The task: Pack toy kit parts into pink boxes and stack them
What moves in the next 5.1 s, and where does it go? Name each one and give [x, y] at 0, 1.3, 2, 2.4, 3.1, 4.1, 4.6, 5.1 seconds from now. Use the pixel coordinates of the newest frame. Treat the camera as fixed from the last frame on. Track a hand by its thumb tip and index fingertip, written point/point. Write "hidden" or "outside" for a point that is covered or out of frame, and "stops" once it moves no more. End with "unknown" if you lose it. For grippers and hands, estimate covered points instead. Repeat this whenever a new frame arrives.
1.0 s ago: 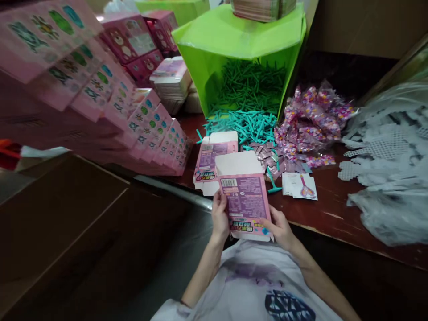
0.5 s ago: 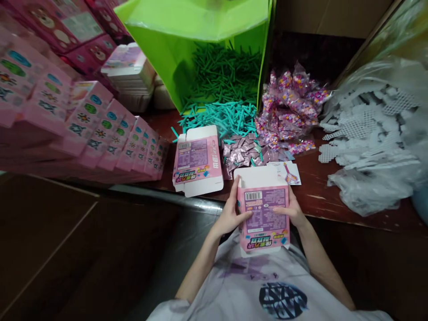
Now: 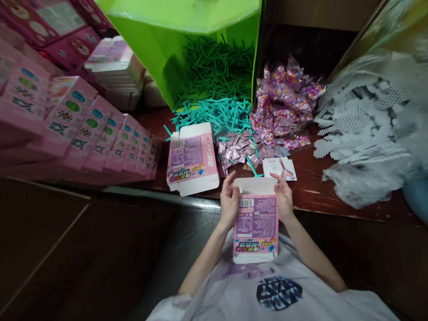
pink toy kit box: [255, 221] [261, 207] [267, 221] [267, 221] [267, 221] [268, 218] [274, 249] [279, 239]
white instruction leaflet: [280, 169] [283, 167] [269, 191] hidden hidden hidden hidden hidden
teal plastic tool: [253, 169] [253, 169] [253, 169] [253, 169] [256, 174] [257, 167] [246, 252] [252, 228]
white plastic grid board: hidden hidden hidden [325, 145] [299, 142] [305, 141] stops
left hand: [240, 184]/[238, 177] [307, 257]/[297, 243] [241, 162]/[243, 159] [241, 162]/[243, 159] [249, 171]/[256, 170] [261, 182]/[256, 177] [251, 237]/[251, 255] [257, 221]/[249, 239]
right hand: [274, 182]/[269, 176] [293, 169]/[296, 164] [285, 181]/[281, 175] [332, 149]/[331, 142] [301, 147]/[302, 143] [308, 149]/[314, 136] [310, 143]/[318, 133] [308, 142]/[316, 134]

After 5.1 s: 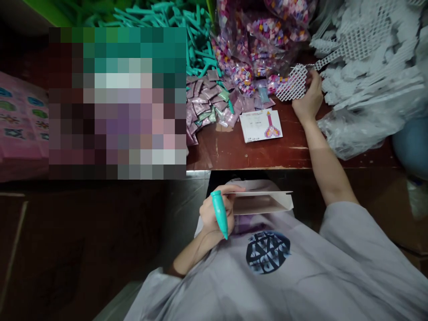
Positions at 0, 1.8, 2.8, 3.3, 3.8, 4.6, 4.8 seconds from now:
pink toy kit box: [261, 204] hidden [252, 183] [251, 183] [250, 183] [252, 186] [249, 183]
teal plastic tool: [220, 214] hidden [242, 158] [247, 169] hidden hidden hidden
white plastic grid board: [294, 83] [262, 157] [260, 162] [263, 164] [264, 167] [255, 171] [235, 155]
right hand: [297, 86]/[308, 72] [277, 142]/[264, 136] [264, 151]/[263, 148] [268, 153]/[268, 149] [261, 164]/[262, 162] [300, 163]/[308, 159] [273, 146]/[276, 144]

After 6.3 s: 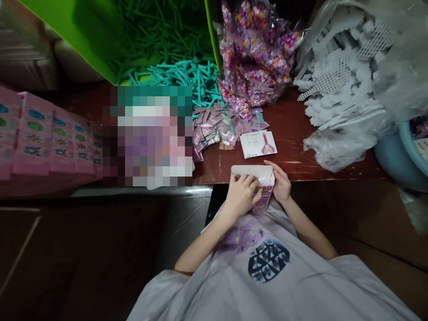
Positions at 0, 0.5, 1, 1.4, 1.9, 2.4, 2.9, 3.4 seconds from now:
pink toy kit box: [258, 192] [252, 193] [253, 211] [249, 207] stops
white plastic grid board: [263, 179] [254, 180] [249, 186] [248, 181] [251, 182] [256, 175] [249, 180] [250, 187]
left hand: [263, 188]/[260, 184] [238, 189]/[230, 171] [231, 195]/[227, 182] [225, 178]/[235, 178] [234, 177]/[241, 169] [233, 179]/[240, 169] [229, 179]/[232, 168] [235, 185]/[236, 171]
right hand: [274, 168]/[265, 162] [273, 170]/[263, 164] [262, 182]/[257, 165] [263, 169]/[251, 167] [259, 181]/[255, 178] [265, 162]/[261, 162] [260, 175]/[252, 171] [256, 180]/[255, 172]

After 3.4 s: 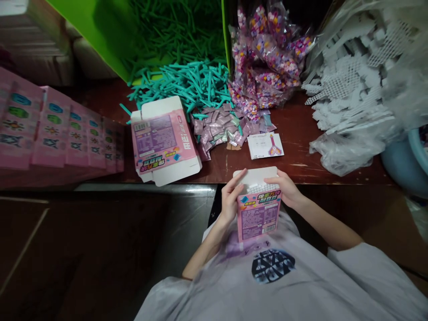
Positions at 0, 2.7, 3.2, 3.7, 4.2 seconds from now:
pink toy kit box: [165, 141] hidden [179, 146] [199, 146] [245, 184]

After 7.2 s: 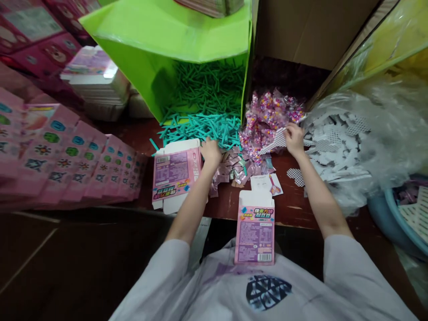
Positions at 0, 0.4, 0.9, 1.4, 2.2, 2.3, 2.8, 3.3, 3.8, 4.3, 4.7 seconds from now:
pink toy kit box: [255, 230] [255, 230] [258, 234] [258, 235] [258, 235] [258, 235] [258, 241] stops
white plastic grid board: [278, 140] [324, 148] [286, 176] [250, 188] [249, 195] [251, 201] hidden hidden hidden hidden hidden
bag of colorful beads: hidden [346, 128] [290, 156] [284, 174] [279, 179] [279, 186] [266, 202] [263, 213] [263, 215] [262, 213] hidden
teal plastic tool: hidden [208, 142] [256, 200] [255, 207] hidden hidden hidden hidden hidden hidden hidden
left hand: [217, 146]/[219, 143] [212, 137]/[210, 139] [264, 203]/[266, 187] [239, 186]/[237, 187] [240, 191]/[233, 183] [246, 193]/[240, 178] [246, 199]/[246, 207] [250, 209]/[251, 208] [256, 217]/[250, 207] [253, 217]/[249, 205] [255, 221]/[249, 204]
right hand: [285, 130]/[282, 130] [345, 144]/[339, 141] [300, 166]/[297, 167] [286, 179]/[286, 177] [275, 188]/[293, 171] [277, 189]/[288, 177] [265, 201]/[273, 191] [261, 206]/[261, 207] [265, 213]/[267, 217] [273, 207]/[268, 205] [263, 223]/[261, 219]

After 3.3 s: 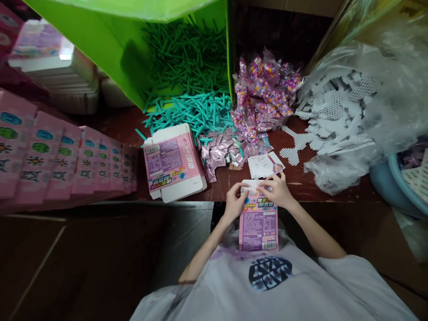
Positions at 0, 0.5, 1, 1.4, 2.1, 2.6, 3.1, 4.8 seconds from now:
left hand: [248, 190]/[249, 189] [254, 197]/[248, 188] [251, 196]/[247, 186] [254, 201]/[246, 185] [246, 195]/[245, 181] [250, 194]/[250, 194] [252, 210]/[250, 203] [194, 203]/[180, 187]
right hand: [259, 186]/[259, 187] [264, 192]/[265, 195] [271, 185]/[266, 183] [262, 201]/[259, 198] [269, 193]/[264, 190] [265, 197]/[265, 194] [264, 201]/[262, 198] [253, 187]/[248, 183]

